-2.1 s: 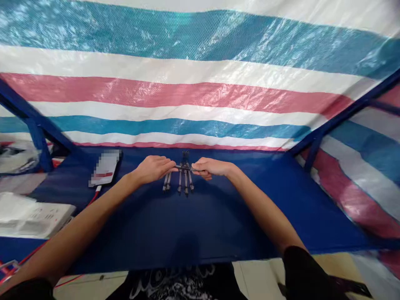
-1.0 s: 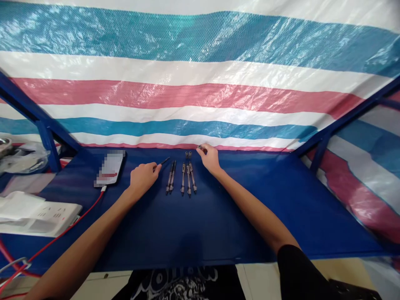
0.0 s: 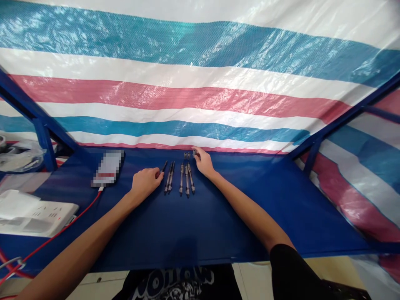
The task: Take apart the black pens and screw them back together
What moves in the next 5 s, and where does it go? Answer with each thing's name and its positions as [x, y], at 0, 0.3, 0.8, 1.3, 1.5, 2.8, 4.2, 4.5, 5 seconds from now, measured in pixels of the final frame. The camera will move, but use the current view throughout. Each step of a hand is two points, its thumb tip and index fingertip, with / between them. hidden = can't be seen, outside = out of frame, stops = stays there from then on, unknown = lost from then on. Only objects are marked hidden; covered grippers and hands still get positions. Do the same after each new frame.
black pen: [162, 172] [162, 171] [163, 172] [163, 172] [163, 172] [162, 172] [164, 177] [163, 178] [166, 179]
right hand: [197, 156]/[191, 149] [197, 156]/[191, 150] [197, 156]/[192, 150] [197, 158]/[193, 153] [195, 158]/[193, 156] [195, 156]/[190, 150] [178, 172]/[183, 175] [176, 176]/[181, 177] [175, 179]/[179, 179]

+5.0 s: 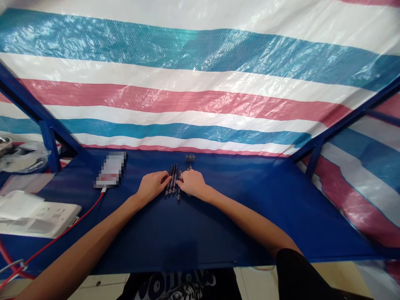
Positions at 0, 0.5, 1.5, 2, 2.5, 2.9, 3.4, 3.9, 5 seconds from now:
black pen: [169, 181] [174, 182] [175, 188] stops
black pen: [179, 185] [183, 183] [195, 168] [192, 166] [189, 170] stops
black pen: [172, 181] [177, 181] [177, 187] stops
left hand: [171, 177]/[166, 181] [172, 178]/[171, 180] [179, 168]/[180, 170] [181, 167]/[182, 166] [184, 173]/[186, 169] stops
right hand: [176, 180]/[181, 181] [181, 180]/[184, 180] [191, 170]/[193, 170] [196, 165]/[195, 165] [190, 170]/[188, 170] [191, 170]/[190, 167] [192, 169]/[191, 167] stops

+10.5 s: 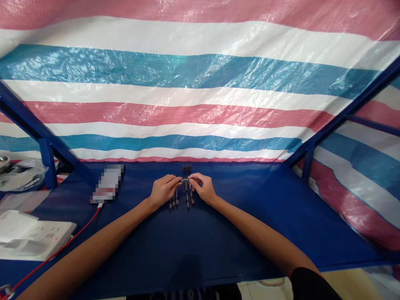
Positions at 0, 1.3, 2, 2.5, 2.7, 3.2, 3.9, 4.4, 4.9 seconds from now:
right hand: [190, 179]/[188, 180] [188, 180]/[186, 180] [188, 180]/[191, 185] [193, 176]/[192, 180] [191, 177]/[190, 182] [191, 180]/[189, 183] [191, 177]/[195, 188] [192, 178]/[195, 188] [189, 179]/[189, 184]

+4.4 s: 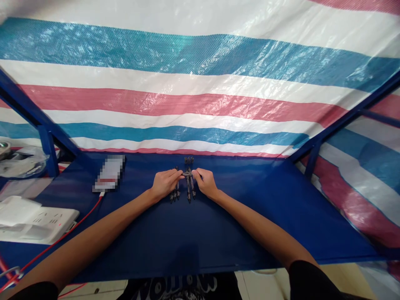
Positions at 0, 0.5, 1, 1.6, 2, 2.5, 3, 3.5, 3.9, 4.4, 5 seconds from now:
right hand: [193, 170]/[197, 181] [190, 171]/[190, 176] [190, 173]/[189, 174] [191, 173]/[189, 173] [190, 174]/[188, 174] [190, 175]/[188, 174] [189, 174]/[187, 174] [189, 174]/[187, 174] [189, 174]/[188, 173] [190, 173]/[188, 173] [186, 177]/[185, 177]

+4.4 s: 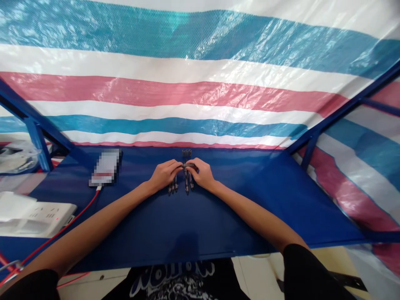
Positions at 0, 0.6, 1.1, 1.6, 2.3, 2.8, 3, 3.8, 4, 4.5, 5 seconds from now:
black pen: [185, 166] [183, 167] [184, 168] [184, 168] [184, 168] [186, 175] [185, 171] [184, 165] [184, 167] [185, 170] [187, 176]
left hand: [182, 168]/[183, 166] [181, 167]/[178, 173] [180, 170]/[177, 173] [186, 168]/[181, 179] [184, 172]/[180, 175] [184, 181]/[178, 179] [184, 176]/[178, 176] [182, 165]/[178, 175] [184, 169]/[176, 177] [183, 172]/[179, 177] [184, 179]/[179, 176]
right hand: [188, 166]/[186, 165] [183, 169]/[183, 170] [183, 170]/[189, 178] [187, 169]/[187, 172] [184, 172]/[190, 174] [186, 176]/[194, 187] [185, 170]/[190, 181] [188, 164]/[185, 165] [188, 166]/[187, 168] [190, 167]/[192, 173] [189, 171]/[200, 180]

